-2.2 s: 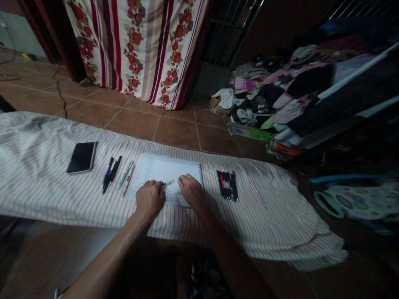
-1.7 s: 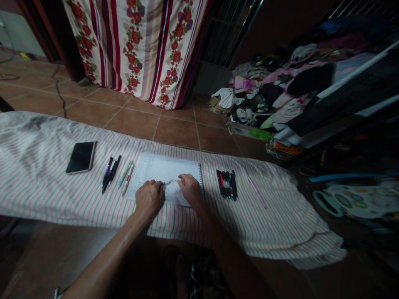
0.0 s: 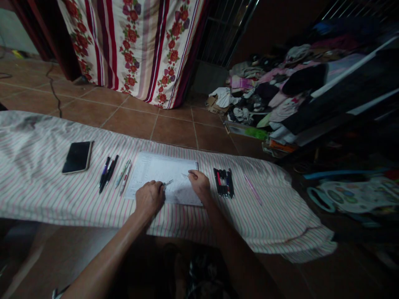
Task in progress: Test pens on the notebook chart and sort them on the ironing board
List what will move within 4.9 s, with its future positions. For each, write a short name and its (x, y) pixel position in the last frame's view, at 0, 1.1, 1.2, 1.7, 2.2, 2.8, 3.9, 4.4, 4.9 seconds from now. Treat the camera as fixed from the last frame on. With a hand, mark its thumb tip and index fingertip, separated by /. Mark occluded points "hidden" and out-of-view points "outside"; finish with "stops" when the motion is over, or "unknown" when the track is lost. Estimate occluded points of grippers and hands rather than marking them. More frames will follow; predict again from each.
thin white ink refill: hidden (172, 185) (173, 184) (181, 177) (176, 180) (171, 181) (166, 180) (171, 181) (175, 176)
left hand: (163, 188)/(161, 190) (164, 189)/(163, 191) (164, 190)/(163, 191) (159, 189)/(158, 190) (162, 189)/(161, 190) (163, 190)/(161, 192) (163, 190)/(165, 184) (154, 187)/(155, 183) (155, 188)/(156, 185)
right hand: (191, 175)/(188, 172) (177, 181)/(176, 181) (179, 180)/(178, 180) (192, 177)/(192, 177) (184, 185)/(181, 183) (178, 187)/(179, 185) (172, 186)/(168, 185) (178, 186)/(178, 186) (180, 184)/(178, 182)

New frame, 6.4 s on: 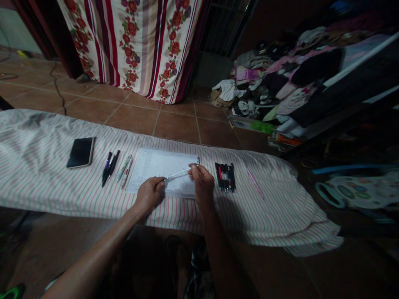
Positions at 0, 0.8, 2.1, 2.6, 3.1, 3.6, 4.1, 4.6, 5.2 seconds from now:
small clear pen tip: hidden hidden (185, 170) (186, 170) (187, 169) (189, 167) (182, 169) (175, 173) (174, 174)
right hand: (193, 165)/(189, 167) (178, 172)/(173, 172) (188, 171)/(186, 171) (189, 173)/(186, 169) (190, 171)/(188, 171) (193, 168)/(190, 165) (186, 167)/(185, 166) (182, 168)/(180, 168) (179, 169)/(178, 169)

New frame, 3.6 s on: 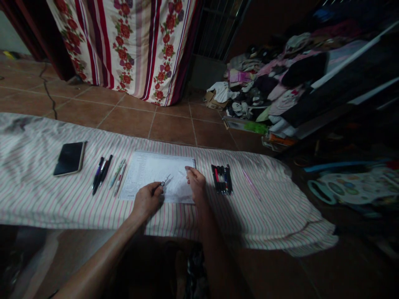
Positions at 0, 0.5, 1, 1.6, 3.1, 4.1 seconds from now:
small clear pen tip: (185, 170) (177, 173) (171, 178) (169, 178) (167, 176) hidden
right hand: (189, 171)/(186, 168) (182, 171)/(180, 170) (177, 172)/(175, 172) (174, 173)/(173, 173) (173, 173)/(171, 170) (186, 173)/(183, 167)

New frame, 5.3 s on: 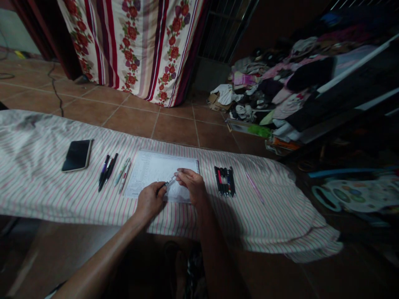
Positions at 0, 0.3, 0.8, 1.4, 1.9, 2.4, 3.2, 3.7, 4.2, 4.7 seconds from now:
right hand: (178, 172)/(178, 171) (179, 171)/(179, 171) (178, 173)/(178, 171) (178, 173)/(177, 171) (178, 173)/(178, 170) (175, 176)/(174, 172) (173, 179)/(173, 177) (172, 180)/(175, 183) (173, 175)/(177, 192) (174, 182)/(170, 177)

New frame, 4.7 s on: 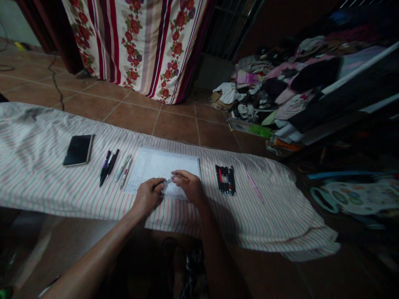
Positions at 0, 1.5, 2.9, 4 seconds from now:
left hand: (163, 185)/(166, 181) (163, 185)/(167, 181) (172, 185)/(170, 193) (164, 179)/(168, 177)

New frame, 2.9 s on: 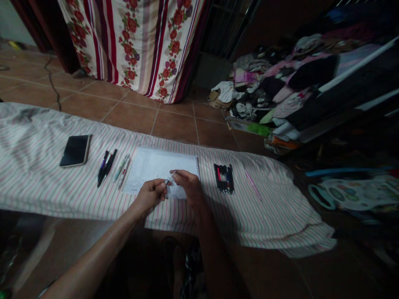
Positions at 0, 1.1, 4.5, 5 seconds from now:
black and clear pen: (166, 183) (158, 187) hidden (204, 157)
left hand: (170, 184)/(168, 193) (163, 178)/(167, 177) (169, 182)/(169, 173) (169, 183)/(169, 173)

